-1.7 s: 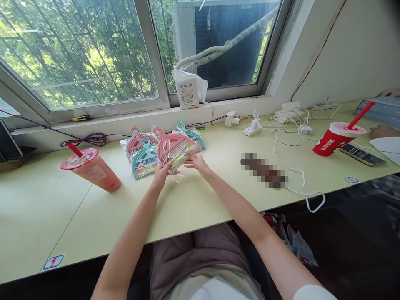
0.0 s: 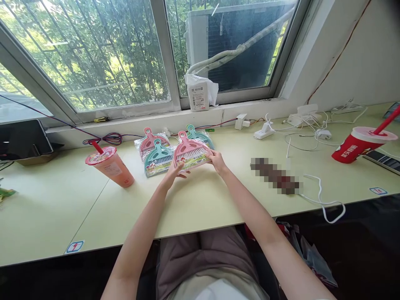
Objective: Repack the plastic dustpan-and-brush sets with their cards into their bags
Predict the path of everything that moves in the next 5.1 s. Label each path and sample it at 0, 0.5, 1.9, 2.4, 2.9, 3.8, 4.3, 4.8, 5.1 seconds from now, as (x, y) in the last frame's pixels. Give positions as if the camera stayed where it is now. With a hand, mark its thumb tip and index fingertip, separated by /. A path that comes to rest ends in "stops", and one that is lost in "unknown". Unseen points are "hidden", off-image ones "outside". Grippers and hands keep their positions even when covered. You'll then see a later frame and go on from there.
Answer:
pink dustpan-and-brush set in clear bag: (190, 153) (189, 152) (240, 144) stops
teal dustpan-and-brush set: (159, 158) (159, 158) (164, 157) (172, 161) (176, 158) (184, 153) (192, 150) (190, 150) (185, 154)
colorful printed card: (159, 168) (159, 168) (168, 166) (175, 168) (178, 162) (191, 161) (200, 157) (197, 157) (195, 160)
clear plastic bag: (159, 163) (159, 163) (165, 160) (173, 163) hidden hidden (154, 151) stops
left hand: (183, 161)/(183, 156) (183, 161)/(179, 156) (153, 167)/(145, 161) (160, 165)/(157, 167) unknown
right hand: (204, 154)/(203, 151) (203, 155)/(203, 152) (240, 144)/(240, 144) (203, 159)/(199, 152) (187, 172)/(179, 167) (192, 159)/(197, 157) (200, 155)/(203, 153) (198, 155)/(202, 153) (195, 158)/(198, 155)

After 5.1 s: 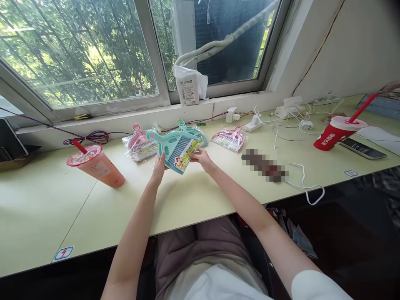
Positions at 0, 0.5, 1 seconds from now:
teal dustpan-and-brush set: (176, 149) (158, 149) (181, 152)
colorful printed card: (186, 155) (196, 167) (195, 178)
left hand: (161, 151)/(166, 150) (145, 152)/(146, 148) (172, 161)/(169, 157)
right hand: (186, 153)/(189, 150) (196, 166)/(193, 161) (181, 157)/(181, 152)

